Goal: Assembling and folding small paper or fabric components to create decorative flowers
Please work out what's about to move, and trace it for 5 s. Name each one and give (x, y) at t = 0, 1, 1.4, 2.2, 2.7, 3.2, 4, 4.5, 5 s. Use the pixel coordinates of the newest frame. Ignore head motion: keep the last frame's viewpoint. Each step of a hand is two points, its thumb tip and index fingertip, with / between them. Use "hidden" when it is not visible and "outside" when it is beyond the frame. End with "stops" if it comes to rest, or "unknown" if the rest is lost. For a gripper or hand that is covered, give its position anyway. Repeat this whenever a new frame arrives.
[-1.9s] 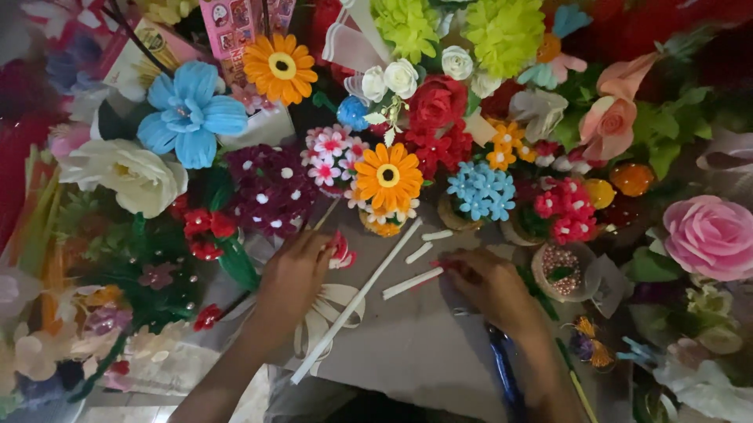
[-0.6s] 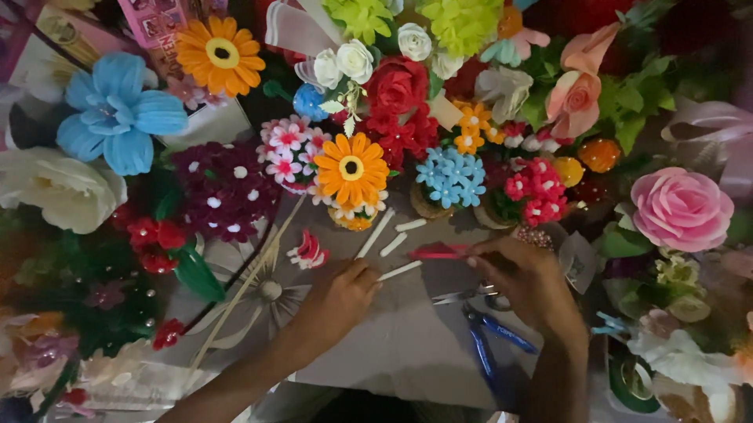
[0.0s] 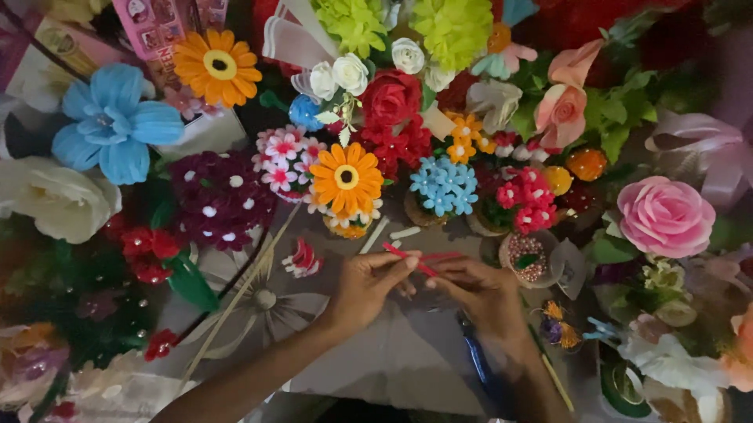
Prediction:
short red pipe cleaner: (409, 260) (422, 258) (431, 250) (426, 261) (416, 275) (418, 254) (414, 252) (417, 251) (433, 250)
short red pipe cleaner: (441, 256) (441, 256) hidden hidden hidden (428, 265) (424, 266) (419, 260) (425, 266)
left hand: (415, 262)/(422, 255) (409, 240)/(425, 236) (418, 232)/(428, 234) (420, 248)/(418, 262) (416, 260)/(408, 274) (419, 254)/(416, 259) (413, 241)/(414, 247) (415, 234)/(412, 236) (423, 252)/(421, 244)
right hand: (429, 287)/(428, 272) (444, 277)/(437, 270) (459, 260)/(459, 253) (443, 266)/(431, 248) (444, 281)/(436, 262) (431, 271)/(428, 269) (428, 267)/(426, 262) (425, 276)/(420, 281) (448, 275)/(449, 283)

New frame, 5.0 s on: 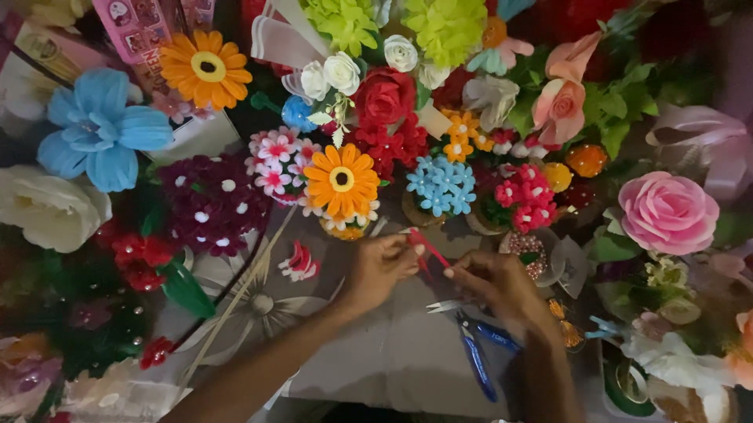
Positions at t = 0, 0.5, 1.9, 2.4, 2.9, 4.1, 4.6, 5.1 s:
short red pipe cleaner: (432, 250) (425, 256) (421, 263) (434, 263) (430, 267) (431, 280) (430, 265) (425, 260)
left hand: (422, 252)/(419, 244) (425, 242)/(424, 242) (411, 235)/(416, 237) (431, 269)/(431, 269) (434, 271)/(437, 271) (431, 281)/(434, 285) (431, 275)/(432, 272) (415, 270)/(421, 267)
right hand: (447, 275)/(449, 283) (435, 280)/(432, 285) (445, 273)/(441, 270) (434, 269)/(433, 265) (435, 271)/(435, 270) (438, 279)/(435, 275) (440, 267)/(439, 261) (439, 261)/(435, 259)

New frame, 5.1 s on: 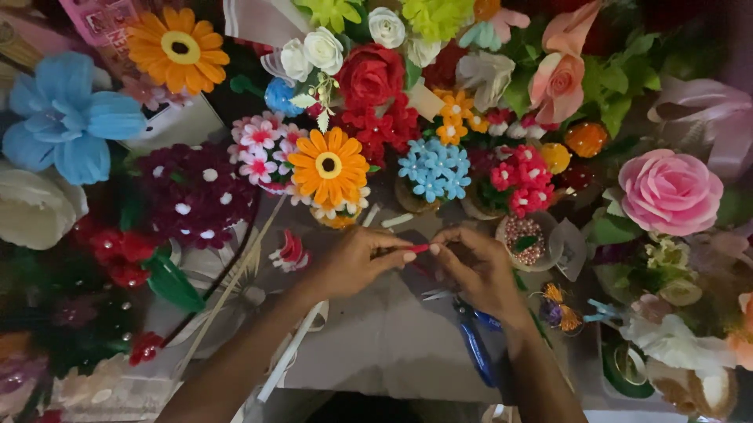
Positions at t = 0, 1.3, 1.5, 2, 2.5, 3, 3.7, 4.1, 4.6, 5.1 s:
folded white pipe cleaner: hidden (388, 236) (388, 233) (394, 234) (415, 243) (415, 242) (420, 249) (420, 253) (419, 253) (421, 241)
left hand: (408, 259)/(414, 256) (391, 233)/(392, 225) (388, 236)/(385, 231) (392, 239)/(392, 235) (417, 245)/(416, 241) (414, 244)/(412, 241) (414, 242)/(412, 243) (412, 242)/(412, 245) (411, 241)/(412, 250) (412, 240)/(411, 243)
right hand: (433, 249)/(429, 247) (434, 252)/(442, 253) (443, 252)/(439, 242) (427, 259)/(423, 245) (415, 262)/(414, 251) (415, 258)/(417, 258) (419, 264)/(422, 264) (426, 265)/(426, 268) (424, 265)/(426, 267) (427, 254)/(432, 254)

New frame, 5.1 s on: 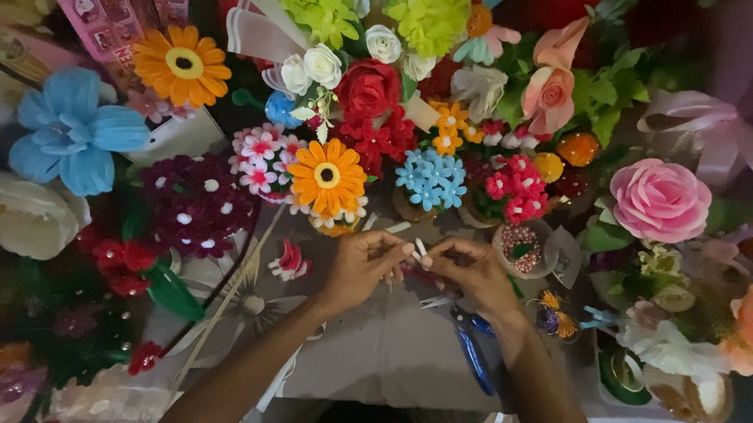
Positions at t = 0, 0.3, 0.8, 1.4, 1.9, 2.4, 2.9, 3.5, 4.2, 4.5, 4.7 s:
short red pipe cleaner: hidden (415, 257) (418, 248) (421, 238) (427, 246) (420, 251) (416, 243) (415, 239) (430, 249) (425, 245) (424, 243)
folded white pipe cleaner: (419, 249) (432, 250) (436, 250) (446, 236) (440, 230) (442, 233) (437, 253) (448, 269) (428, 265) (420, 272) (418, 275)
left hand: (410, 248)/(408, 252) (402, 241)/(403, 243) (416, 263)/(418, 261) (411, 248)/(413, 244) (417, 253)/(416, 256) (419, 257)/(413, 260) (412, 250)/(409, 248) (410, 248)/(406, 246) (424, 261)/(418, 262) (417, 256)/(413, 259) (416, 253)/(414, 254)
right hand: (425, 262)/(430, 262) (440, 246)/(444, 253) (438, 252)/(446, 245) (449, 240)/(456, 236) (430, 252)/(429, 246) (440, 249)/(442, 251) (445, 262)/(440, 243) (459, 265)/(459, 258) (437, 256)/(432, 243) (423, 264)/(419, 255) (416, 268)/(414, 260)

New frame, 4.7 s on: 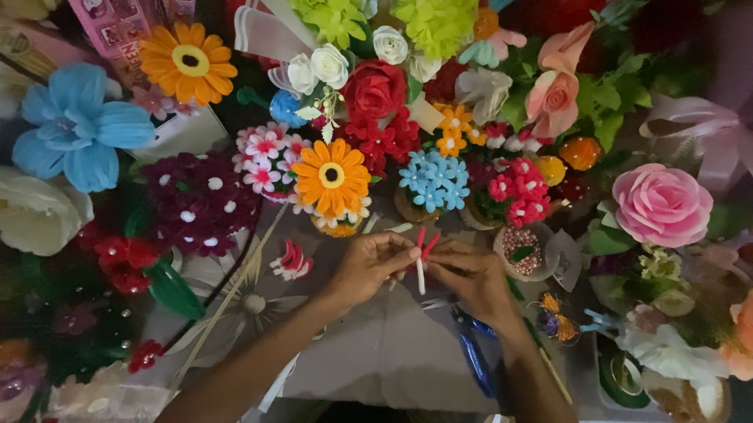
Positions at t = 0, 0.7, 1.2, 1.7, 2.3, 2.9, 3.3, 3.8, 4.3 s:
short red pipe cleaner: (426, 244) (424, 243) (420, 240) (424, 245) (423, 244) (412, 231) (406, 225) stops
folded white pipe cleaner: (420, 276) (420, 276) (424, 271) (420, 276) (417, 275) (413, 259) (411, 254) (408, 251) (398, 264)
left hand: (418, 254)/(416, 256) (419, 252)/(415, 253) (415, 249)/(412, 249) (424, 258)/(419, 255) (421, 257)/(416, 259) (418, 244)/(413, 248) (411, 239)/(409, 241) (415, 241)/(410, 240) (405, 238)/(403, 240)
right hand: (418, 269)/(417, 261) (408, 270)/(411, 259) (416, 265)/(415, 260) (412, 275)/(409, 269) (412, 275)/(408, 272) (413, 273)/(408, 273) (410, 267)/(407, 273) (410, 264)/(405, 263) (413, 257)/(415, 262)

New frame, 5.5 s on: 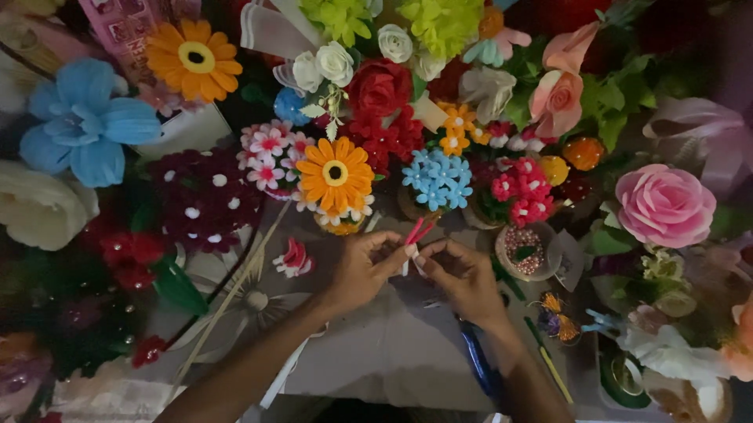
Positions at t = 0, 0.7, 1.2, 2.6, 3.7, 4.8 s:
short red pipe cleaner: (416, 233) (416, 235) (416, 238) (423, 238) (426, 245) (439, 248)
folded white pipe cleaner: (409, 262) (410, 260) (416, 261) (416, 264) (413, 272) (406, 280)
left hand: (416, 249)/(413, 251) (413, 251)/(410, 254) (408, 254)/(405, 261) (418, 257)/(414, 261) (420, 254)/(418, 245) (427, 267)/(423, 262)

